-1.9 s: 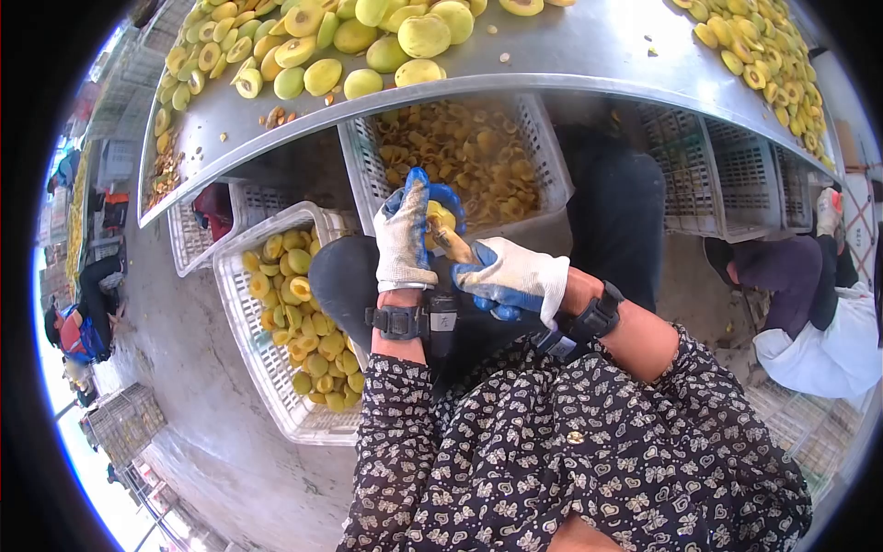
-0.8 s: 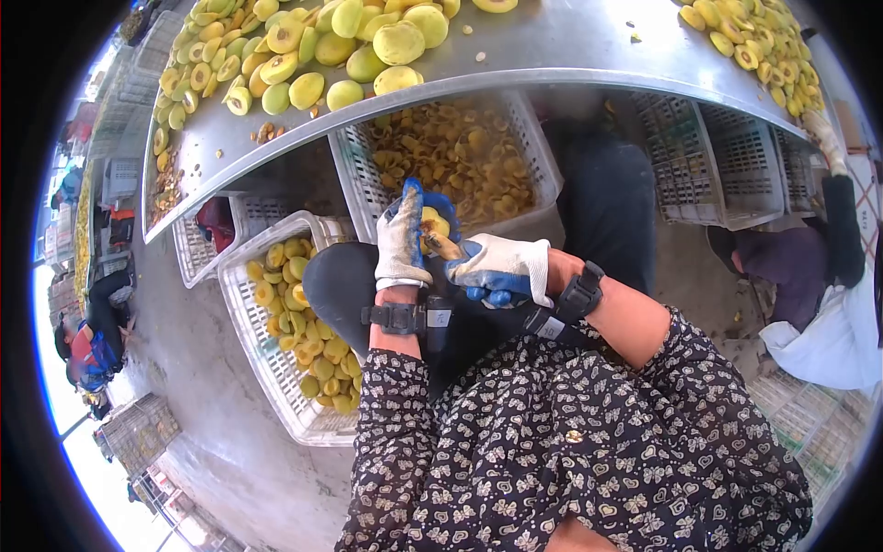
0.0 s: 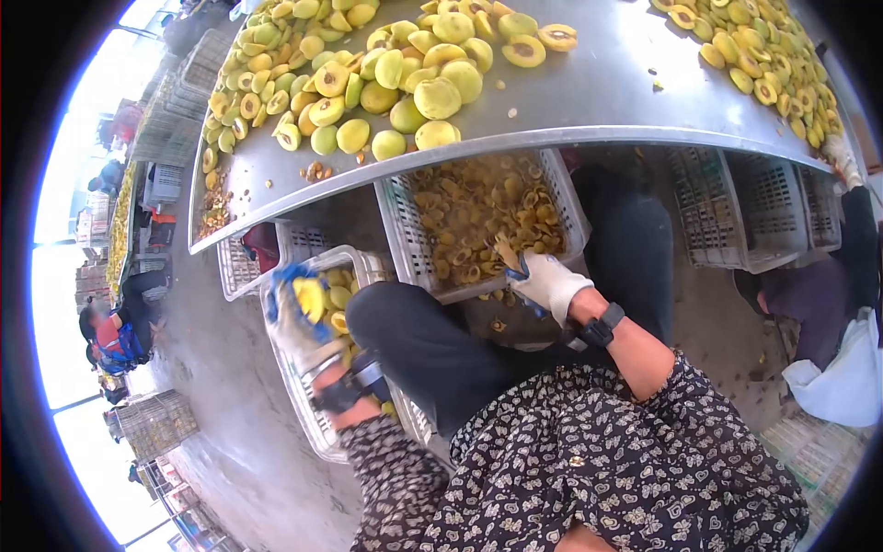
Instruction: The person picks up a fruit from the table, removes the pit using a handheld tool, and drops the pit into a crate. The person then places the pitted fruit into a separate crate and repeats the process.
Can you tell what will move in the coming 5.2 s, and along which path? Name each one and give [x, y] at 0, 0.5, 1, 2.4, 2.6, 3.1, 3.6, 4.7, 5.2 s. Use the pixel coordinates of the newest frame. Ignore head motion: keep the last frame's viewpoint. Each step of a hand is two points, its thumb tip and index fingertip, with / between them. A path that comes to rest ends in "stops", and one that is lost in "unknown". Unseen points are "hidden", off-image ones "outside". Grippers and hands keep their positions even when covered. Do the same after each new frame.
wooden-handled pitting tool: [508, 255] [519, 254] [502, 237] [453, 284] [452, 284] [462, 263] [526, 263] [510, 246] [462, 194]
yellow-green fruit half: [353, 135] [357, 129] [325, 182] [445, 257] [446, 257] [446, 236] [302, 305] hidden hidden
golden yellow fruit half: [327, 110] [327, 110] [327, 110] [327, 110] [327, 110] [327, 110] [327, 110] [341, 150] [433, 231]
left hand: [280, 276]/[293, 265] [364, 135]/[346, 111] [289, 183]/[323, 154] [423, 221]/[450, 235] [420, 220]/[450, 232] [415, 209]/[443, 210] [265, 294]/[283, 276] [343, 155]/[324, 141] [409, 222]/[422, 217]
right hand: [509, 280]/[524, 278] [533, 278]/[536, 260] [507, 267]/[512, 254] [468, 304]/[466, 324] [471, 294]/[462, 320] [485, 275]/[479, 299] [540, 281]/[527, 261] [516, 271]/[525, 267] [453, 221]/[460, 232]

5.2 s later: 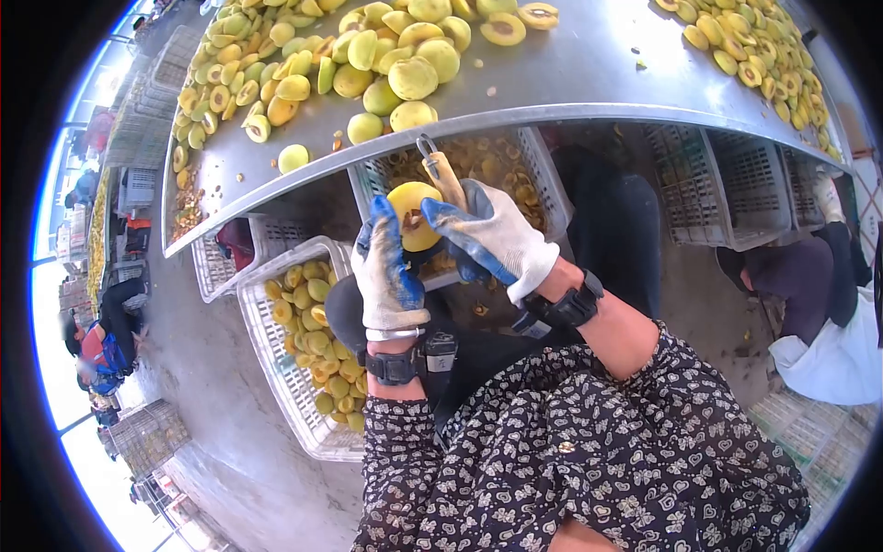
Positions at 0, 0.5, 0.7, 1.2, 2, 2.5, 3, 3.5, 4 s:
wooden-handled pitting tool: [443, 175] [445, 236] [430, 251] [430, 262] [430, 260] [457, 273] [455, 273] [446, 275] [456, 282]
golden yellow fruit half: [413, 217] [397, 239] [399, 238] [412, 244] [413, 245] [445, 249] [441, 249] [437, 251] [453, 259]
left hand: [387, 208]/[400, 202] [356, 229]/[395, 205] [363, 231]/[395, 208] [382, 224]/[398, 222] [381, 227]/[401, 222] [434, 218]/[441, 226] [423, 217]/[431, 225] [419, 220]/[428, 230] [446, 220]/[457, 235]
right hand: [434, 205]/[441, 216] [454, 265]/[467, 247] [449, 286]/[460, 265] [453, 293]/[457, 283] [452, 291]/[456, 283] [457, 301]/[466, 311] [451, 293]/[457, 306] [450, 307]/[453, 312] [477, 294]/[456, 312]

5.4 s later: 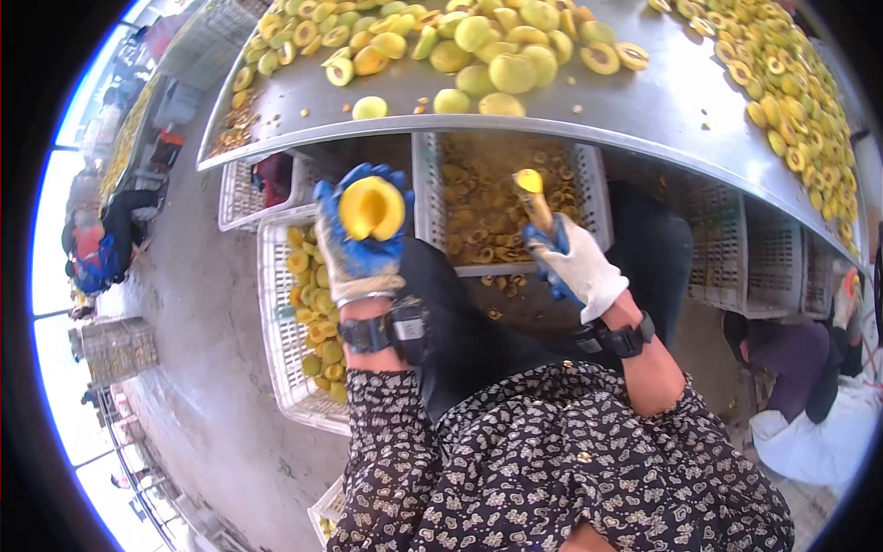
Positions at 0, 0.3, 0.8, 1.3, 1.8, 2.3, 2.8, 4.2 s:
wooden-handled pitting tool: [537, 210] [551, 253] [548, 242] [525, 210] [474, 228] [481, 254] [475, 250] [548, 253]
yellow-green fruit half: [370, 109] [370, 109] [382, 135] [401, 174] [449, 209] [465, 234] [462, 228] [345, 228]
left hand: [322, 189]/[365, 168] [302, 279]/[298, 279] [396, 108]/[364, 99] [357, 155]/[398, 132] [405, 179]/[447, 165] [444, 187]/[471, 206] [439, 187]/[467, 202] [306, 198]/[328, 183]
right hand: [530, 242]/[534, 238] [557, 259]/[561, 250] [551, 265]/[561, 257] [524, 245]/[531, 239] [490, 265]/[499, 249] [495, 290]/[498, 288] [489, 283]/[492, 276] [557, 271]/[547, 248]

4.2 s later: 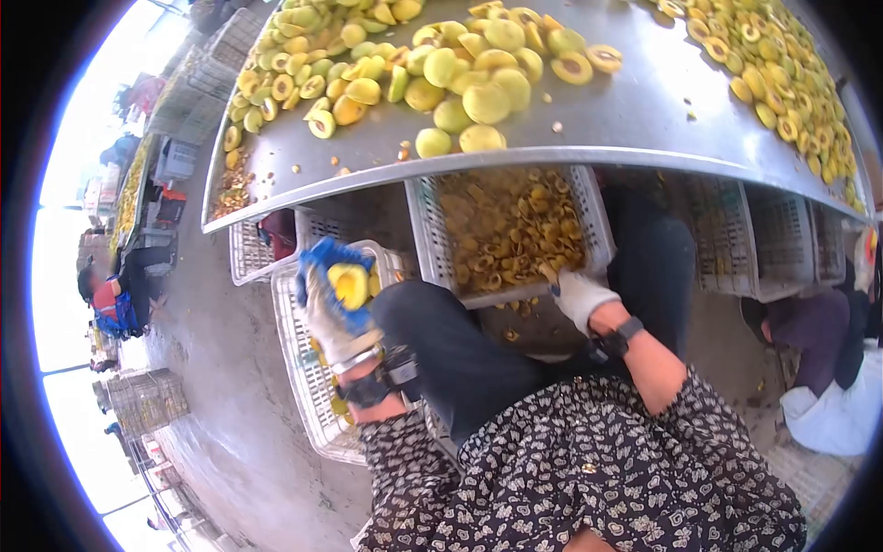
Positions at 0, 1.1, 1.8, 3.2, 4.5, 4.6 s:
wooden-handled pitting tool: [550, 275] [539, 263] [466, 272] [540, 268] [467, 260] [467, 267]
yellow-green fruit half: [322, 123] [324, 147] [437, 259] hidden hidden hidden
yellow-green fruit half: [433, 144] [433, 144] [433, 144] [433, 144] [441, 243] [443, 245]
left hand: [307, 264]/[325, 245] [315, 124]/[323, 130] [391, 231]/[437, 223] [328, 236]/[313, 227] [394, 226]/[429, 201] [397, 226]/[433, 205]
right hand: [561, 291]/[549, 269] [542, 282]/[547, 275] [484, 309]/[497, 293] [549, 289]/[548, 279] [487, 296]/[496, 278] [487, 303]/[497, 285]

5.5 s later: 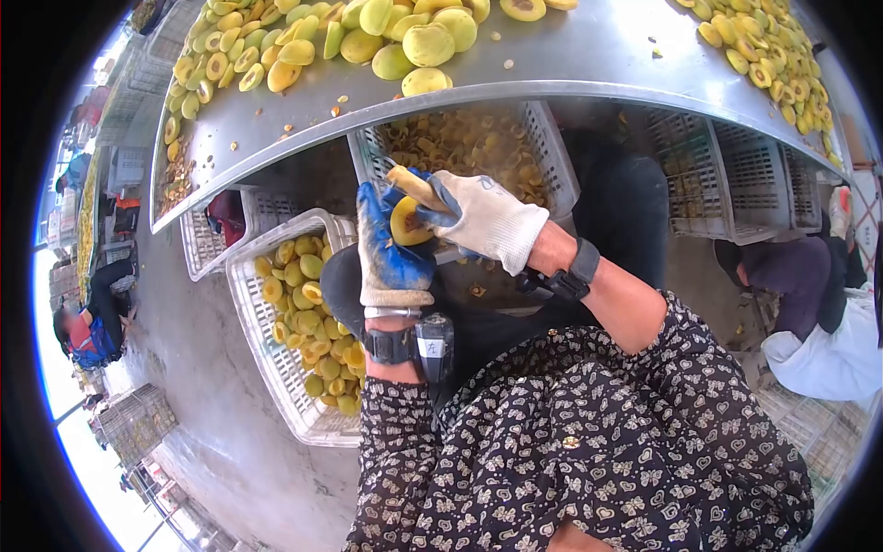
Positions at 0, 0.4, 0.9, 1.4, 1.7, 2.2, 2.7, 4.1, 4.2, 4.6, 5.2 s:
wooden-handled pitting tool: [413, 185] [438, 225] [434, 247] [446, 242] [495, 215] [508, 203] [524, 186] [465, 172] [457, 204] [442, 216] [456, 252]
yellow-green fruit half: [408, 222] [401, 210] [411, 223] [406, 212] [351, 227] hidden hidden hidden hidden hidden hidden
large yellow-green fruit half: [428, 44] [428, 44] [428, 44] [428, 44] [428, 44] [428, 44] [379, 48] [406, 209] [407, 205] [418, 208] [444, 224]
left hand: [407, 207]/[402, 180] [360, 192]/[392, 168] [374, 187]/[409, 184] [371, 174]/[402, 170] [321, 200]/[321, 185] [382, 83]/[349, 71] [376, 43]/[372, 31] [371, 199]/[403, 178] [371, 200]/[401, 179] [388, 200]/[407, 178] [418, 187]/[437, 199]
right hand: [423, 215]/[437, 197] [453, 259]/[469, 241] [449, 285]/[457, 279] [468, 256]/[461, 281] [502, 238]/[509, 227] [510, 224]/[521, 223] [520, 209]/[526, 215] [467, 210]/[481, 198] [463, 235]/[481, 217] [467, 249]/[467, 235] [460, 284]/[464, 288]

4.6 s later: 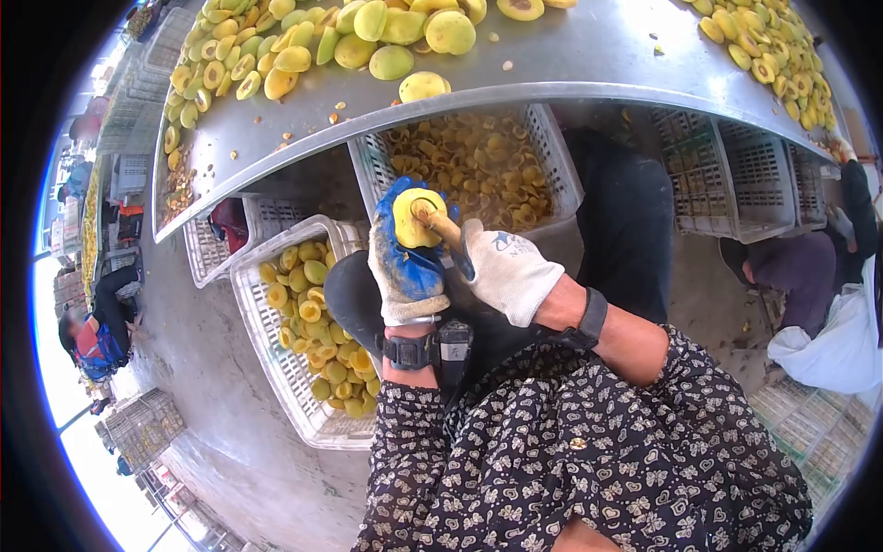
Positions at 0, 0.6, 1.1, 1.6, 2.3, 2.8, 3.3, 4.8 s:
wooden-handled pitting tool: [443, 225] [458, 260] [463, 268] [462, 263] [491, 267] [499, 270] hidden [510, 204]
large yellow-green fruit half: [418, 217] [445, 231] [454, 238] [454, 235] [471, 252] [475, 261] [272, 314] hidden
pale yellow fruit half: [424, 87] [424, 87] [424, 87] [424, 87] [424, 87] [424, 87] [424, 87] [379, 199]
left hand: [387, 210]/[406, 186] [418, 195]/[438, 206] [433, 197]/[453, 210] [428, 194]/[452, 206] [462, 210]/[479, 218] [467, 216]/[484, 223] [241, 296]/[251, 278] [334, 190]/[376, 160]
right hand: [469, 258]/[469, 243] [462, 292]/[466, 296] [467, 299]/[469, 303] [481, 274]/[472, 294] [500, 292]/[512, 303] [529, 295]/[534, 292] [557, 229]/[550, 222] [533, 230]/[535, 218]

